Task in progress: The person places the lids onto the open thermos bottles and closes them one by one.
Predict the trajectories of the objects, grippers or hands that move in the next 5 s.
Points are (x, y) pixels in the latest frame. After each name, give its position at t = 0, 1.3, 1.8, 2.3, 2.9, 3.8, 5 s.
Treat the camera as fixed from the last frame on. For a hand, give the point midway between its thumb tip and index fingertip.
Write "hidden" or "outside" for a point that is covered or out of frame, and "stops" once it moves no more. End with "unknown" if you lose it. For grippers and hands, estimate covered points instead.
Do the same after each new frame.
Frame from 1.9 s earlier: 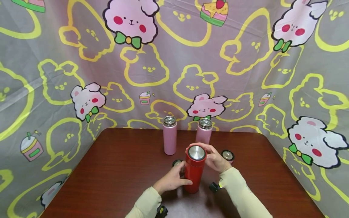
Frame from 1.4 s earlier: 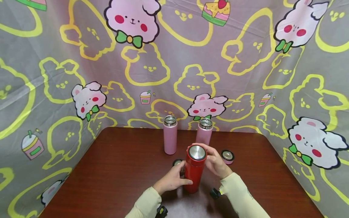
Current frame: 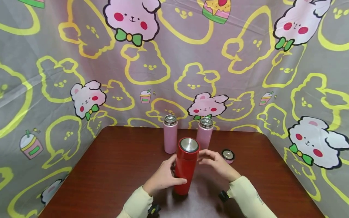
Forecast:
red thermos bottle: (185, 172) (140, 141) (137, 138) stops
red lid with steel top: (189, 148) (138, 122) (134, 120) stops
left hand: (186, 169) (139, 139) (137, 137) (137, 137) (135, 141) (162, 157) (181, 168)
right hand: (198, 158) (208, 170) (209, 171) (210, 171) (212, 168) (211, 145) (203, 136)

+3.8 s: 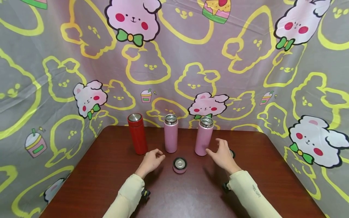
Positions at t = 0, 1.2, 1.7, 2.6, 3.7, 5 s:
pink thermos bottle: (204, 137) (204, 137) (204, 137) (202, 150) (196, 163) (197, 163)
pink lid with steel top: (180, 165) (181, 165) (181, 165) (174, 163) (169, 150) (172, 146)
left hand: (163, 156) (182, 167) (181, 167) (176, 165) (171, 151) (174, 145)
right hand: (212, 144) (203, 136) (203, 137) (201, 151) (194, 163) (198, 163)

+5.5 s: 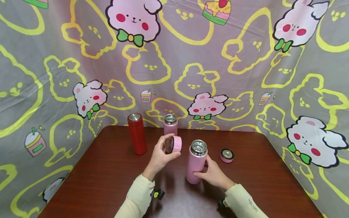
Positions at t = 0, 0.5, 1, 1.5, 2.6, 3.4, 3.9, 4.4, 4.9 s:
pink lid with steel top: (173, 145) (180, 143) (187, 143) (191, 143) (198, 145) stops
left hand: (176, 144) (181, 141) (189, 142) (193, 142) (201, 145) (202, 146) (203, 146) (200, 146) (199, 145)

